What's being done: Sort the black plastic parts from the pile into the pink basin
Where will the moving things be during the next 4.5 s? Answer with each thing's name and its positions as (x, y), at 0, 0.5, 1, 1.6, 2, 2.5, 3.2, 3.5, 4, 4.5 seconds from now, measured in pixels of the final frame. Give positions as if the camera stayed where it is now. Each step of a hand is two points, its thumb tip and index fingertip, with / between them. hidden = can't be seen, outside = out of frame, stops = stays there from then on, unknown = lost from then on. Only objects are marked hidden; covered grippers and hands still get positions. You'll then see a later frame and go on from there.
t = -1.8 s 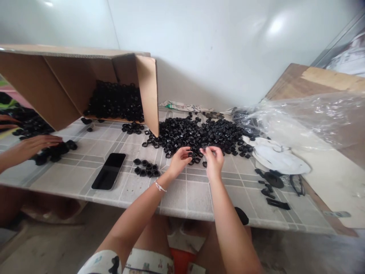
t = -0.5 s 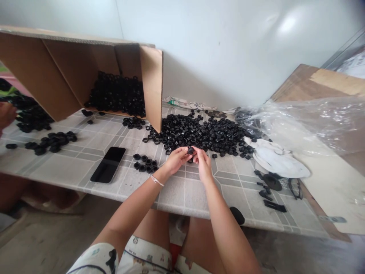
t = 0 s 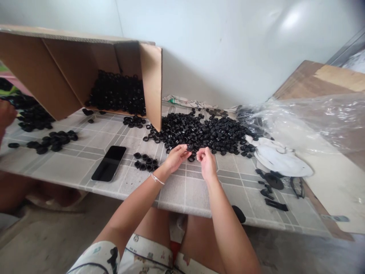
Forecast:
black plastic ring: (188, 150) (189, 149) (189, 148) (191, 151) (192, 153) (193, 154) (145, 159) (127, 164) (130, 162) (132, 161)
left hand: (188, 146)/(187, 148) (187, 146)/(186, 147) (185, 145)/(183, 146) (190, 147)/(187, 153) (192, 148)/(189, 156) (196, 154)/(195, 153) (146, 162)/(142, 161) (129, 165)/(127, 162) (137, 157)/(140, 150) (171, 151)/(172, 154)
right hand: (205, 148)/(196, 153) (202, 148)/(194, 151) (199, 150)/(192, 150) (194, 153)/(193, 149) (192, 155)/(192, 155) (198, 151)/(195, 158) (204, 150)/(196, 155) (203, 151)/(194, 157) (198, 152)/(194, 157) (222, 155)/(224, 150)

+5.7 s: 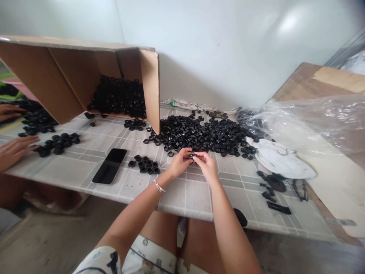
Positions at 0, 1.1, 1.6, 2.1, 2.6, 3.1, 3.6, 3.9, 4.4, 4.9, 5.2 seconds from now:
left hand: (191, 161)/(192, 153) (194, 157)/(195, 158) (194, 156)/(192, 153) (190, 152)/(187, 150) (192, 154)/(189, 151) (194, 156)/(193, 160) (199, 161)/(196, 160) (197, 164)/(198, 159) (195, 166)/(198, 161) (194, 164)/(195, 158) (193, 161)/(196, 155)
right hand: (193, 157)/(194, 155) (196, 159)/(194, 155) (205, 152)/(196, 157) (205, 152)/(198, 158) (202, 153)/(197, 153) (195, 156)/(197, 164) (198, 155)/(199, 163) (198, 155)/(195, 162) (205, 154)/(198, 164) stops

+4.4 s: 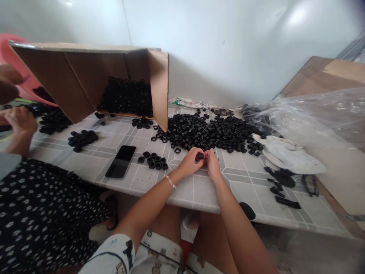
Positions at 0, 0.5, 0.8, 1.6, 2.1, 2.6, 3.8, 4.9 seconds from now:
black plastic ring: (201, 157) (200, 155) (200, 152) (200, 157) (145, 167) hidden hidden hidden
black plastic ring: hidden hidden hidden hidden hidden hidden (178, 143) (192, 153)
left hand: (202, 161)/(205, 156) (201, 159)/(202, 153) (200, 156)/(202, 150) (202, 160)/(206, 155) (144, 171)/(145, 164) (179, 154)/(181, 154) (179, 147)/(181, 141) (195, 158)/(194, 150)
right hand: (212, 149)/(205, 159) (211, 149)/(206, 159) (210, 147)/(206, 157) (206, 147)/(206, 156) (194, 157)/(197, 164) (205, 152)/(204, 155) (217, 152)/(216, 151) (216, 147)/(217, 149)

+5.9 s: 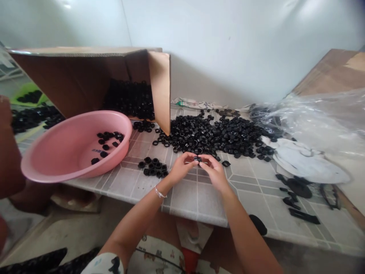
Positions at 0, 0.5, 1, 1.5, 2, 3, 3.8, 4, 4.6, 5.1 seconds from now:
bunch of black plastic parts: (153, 167) (153, 167) (153, 167) (153, 167) (153, 167) (158, 172) (163, 170) (161, 170) (164, 168) (164, 165)
left hand: (200, 163)/(196, 159) (198, 163)/(198, 166) (198, 171)/(198, 163) (149, 182)/(149, 163) (145, 176)/(147, 173) (160, 185)/(168, 168) (161, 168)/(164, 164) (159, 166)/(162, 162) (160, 166)/(161, 162) (159, 162)/(161, 159)
right hand: (200, 163)/(199, 158) (199, 168)/(199, 165) (198, 168)/(195, 165) (203, 165)/(200, 161) (209, 161)/(205, 161) (204, 162)/(201, 163) (167, 177)/(172, 161) (162, 176)/(169, 160) (165, 175)/(171, 157) (169, 169)/(170, 166)

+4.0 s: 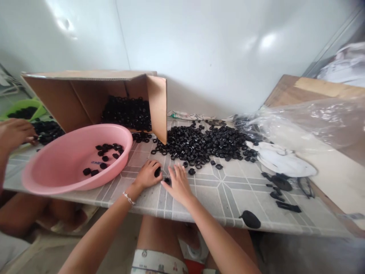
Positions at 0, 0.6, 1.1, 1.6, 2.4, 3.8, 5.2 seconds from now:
bunch of black plastic parts: (162, 176) (165, 174) (164, 171) (170, 167) (148, 163) (99, 159) (104, 163)
left hand: (160, 172)/(162, 168) (161, 172)/(161, 168) (159, 169)/(161, 166) (159, 167)/(161, 165) (146, 159)/(147, 160) (100, 148)/(103, 149) (200, 169)/(195, 162)
right hand: (163, 182)/(169, 166) (166, 181)/(171, 163) (170, 174)/(170, 172) (179, 165)/(178, 166) (152, 160)/(151, 160) (107, 137)/(105, 139) (202, 164)/(201, 159)

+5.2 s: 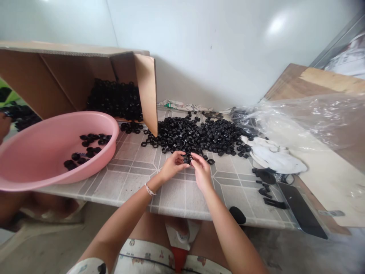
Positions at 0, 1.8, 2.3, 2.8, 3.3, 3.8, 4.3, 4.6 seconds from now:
left hand: (189, 166)/(185, 158) (190, 165)/(184, 161) (190, 166)/(187, 163) (187, 160)/(185, 167) (187, 159)/(187, 167) (186, 161)/(188, 163) (190, 168)/(186, 165) (190, 164)/(185, 165)
right hand: (192, 160)/(191, 155) (194, 161)/(190, 162) (190, 162)/(188, 166) (189, 164)/(187, 162) (193, 162)/(190, 165) (194, 161)/(189, 165) (191, 163)/(189, 167) (194, 162)/(191, 165)

